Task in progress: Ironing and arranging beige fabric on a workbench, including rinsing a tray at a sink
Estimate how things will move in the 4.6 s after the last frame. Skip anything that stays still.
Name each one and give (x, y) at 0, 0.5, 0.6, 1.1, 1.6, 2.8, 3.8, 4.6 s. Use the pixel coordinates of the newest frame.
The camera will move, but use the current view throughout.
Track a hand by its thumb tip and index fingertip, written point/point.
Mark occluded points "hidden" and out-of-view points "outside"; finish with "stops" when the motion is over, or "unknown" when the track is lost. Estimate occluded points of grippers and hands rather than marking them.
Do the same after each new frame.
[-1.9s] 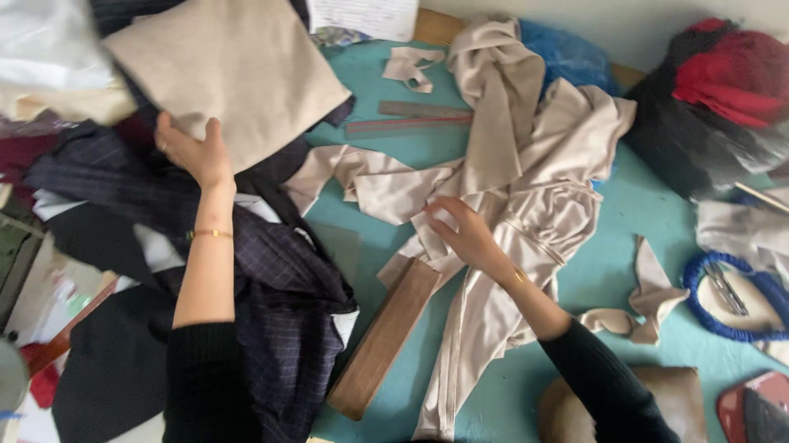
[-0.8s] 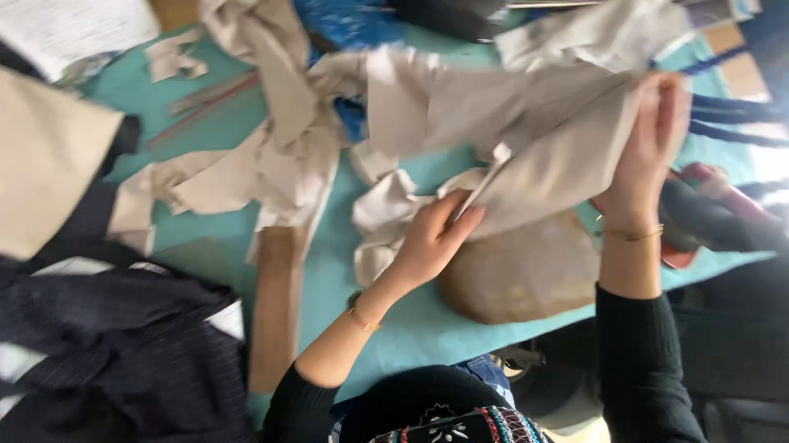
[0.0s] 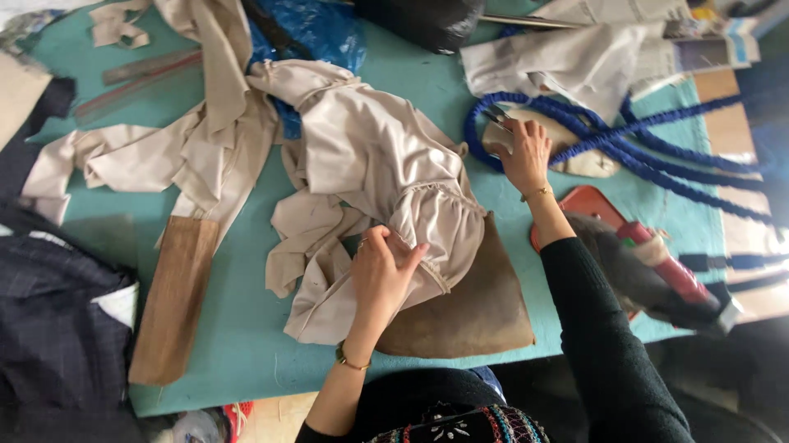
metal thread snips: (499, 118) (524, 135) (536, 152) (486, 242) (484, 292) (458, 298) (460, 303) (491, 257)
left hand: (425, 248)/(387, 235) (403, 257)/(384, 262) (403, 253)/(387, 259) (414, 247)/(411, 245) (435, 251)/(416, 237) (437, 253)/(418, 243) (442, 257)/(423, 244) (447, 260)/(446, 255)
right hand: (492, 149)/(506, 128) (532, 145)/(535, 149) (538, 157)/(538, 162) (465, 252)/(455, 253) (478, 278)/(466, 250) (450, 278)/(445, 243) (460, 275)/(450, 245) (467, 269)/(470, 244)

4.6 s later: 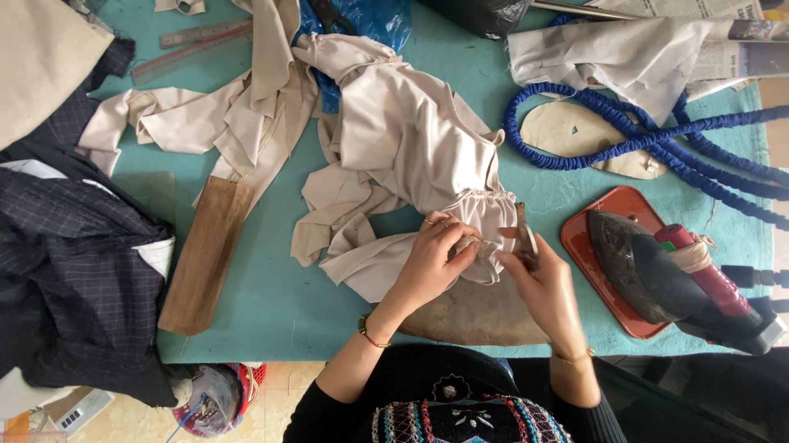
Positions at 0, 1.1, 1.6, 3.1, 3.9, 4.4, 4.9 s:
gathered beige satin garment: (417, 160) (413, 157) (413, 155) (401, 192) (410, 195) (405, 194) (430, 194)
metal thread snips: (525, 244) (528, 238) (521, 248) (573, 297) (561, 289) (567, 284) (576, 302)
left hand: (477, 245)/(477, 240) (489, 252)/(478, 244) (473, 260)/(467, 248) (482, 281)/(468, 241) (465, 237)/(467, 242) (461, 227)/(461, 231) (480, 282)/(472, 264)
right hand: (497, 256)/(502, 232) (514, 228)/(514, 232) (490, 267)/(490, 249) (561, 307)/(557, 318) (533, 278)/(532, 290) (531, 256)/(566, 291) (552, 266)/(576, 305)

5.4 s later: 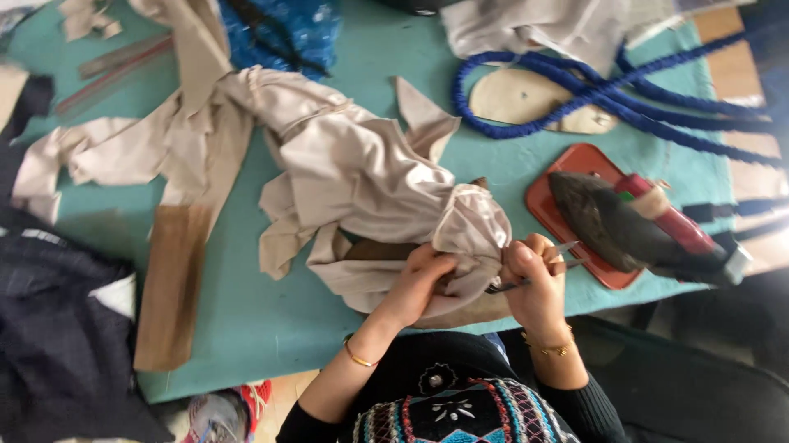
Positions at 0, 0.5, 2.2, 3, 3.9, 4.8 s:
gathered beige satin garment: (376, 185) (369, 190) (358, 181) stops
metal thread snips: (542, 265) (522, 274) (730, 233) (497, 263) (497, 260) (489, 298)
left hand: (452, 259)/(462, 255) (470, 253)/(463, 272) (430, 270)/(422, 256) (430, 236)/(434, 248) (452, 255)/(446, 237) (442, 250)/(427, 222)
right hand: (521, 247)/(541, 267) (501, 259)/(518, 271) (755, 217)/(742, 230) (453, 275)/(462, 249) (458, 263)/(463, 250) (462, 265)/(466, 275)

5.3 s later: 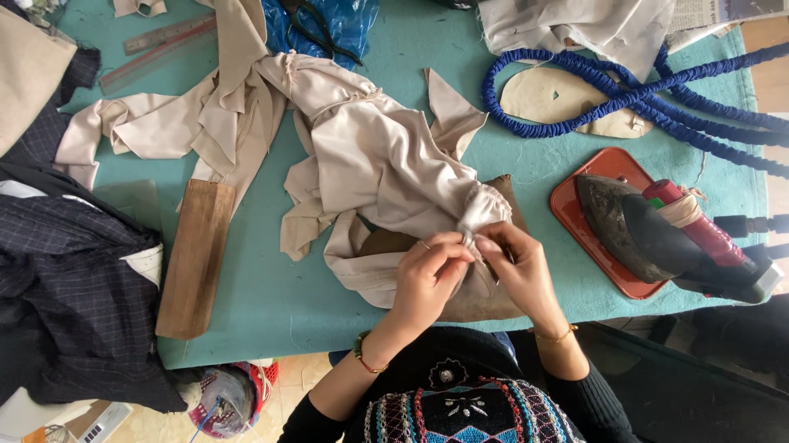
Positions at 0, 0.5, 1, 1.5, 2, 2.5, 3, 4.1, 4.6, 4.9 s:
metal thread snips: (509, 255) (520, 253) (525, 284) (496, 303) (494, 304) (492, 301) (499, 289) (528, 268) (561, 275) (655, 283)
left hand: (468, 253)/(473, 258) (471, 252)/(465, 252) (470, 249)/(469, 246) (481, 253)/(479, 253) (481, 252)/(477, 254) (479, 253)/(476, 256) (481, 256)/(482, 243) (491, 276)/(484, 269) (497, 309)/(496, 293) (493, 312)/(468, 292)
right hand: (480, 239)/(476, 236) (485, 240)/(492, 242) (524, 255)/(506, 244) (492, 276)/(484, 250) (493, 272)/(483, 251) (494, 271)/(485, 252) (496, 268)/(482, 253) (507, 241)/(511, 250) (559, 245)/(557, 254) (687, 226)/(677, 231)

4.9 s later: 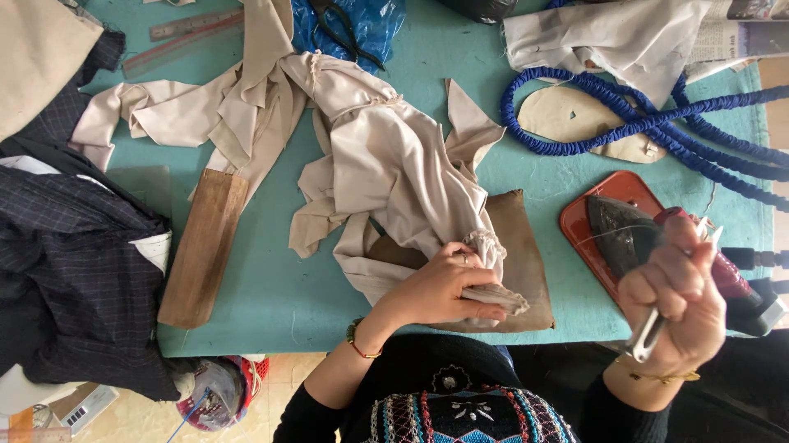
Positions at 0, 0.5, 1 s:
metal thread snips: (668, 302) (579, 275) (567, 277)
left hand: (502, 319)/(477, 297) (478, 252)/(472, 238) (420, 310)/(414, 273)
right hand: (704, 248)/(694, 251) (563, 252)/(575, 255) (520, 284)/(550, 287)

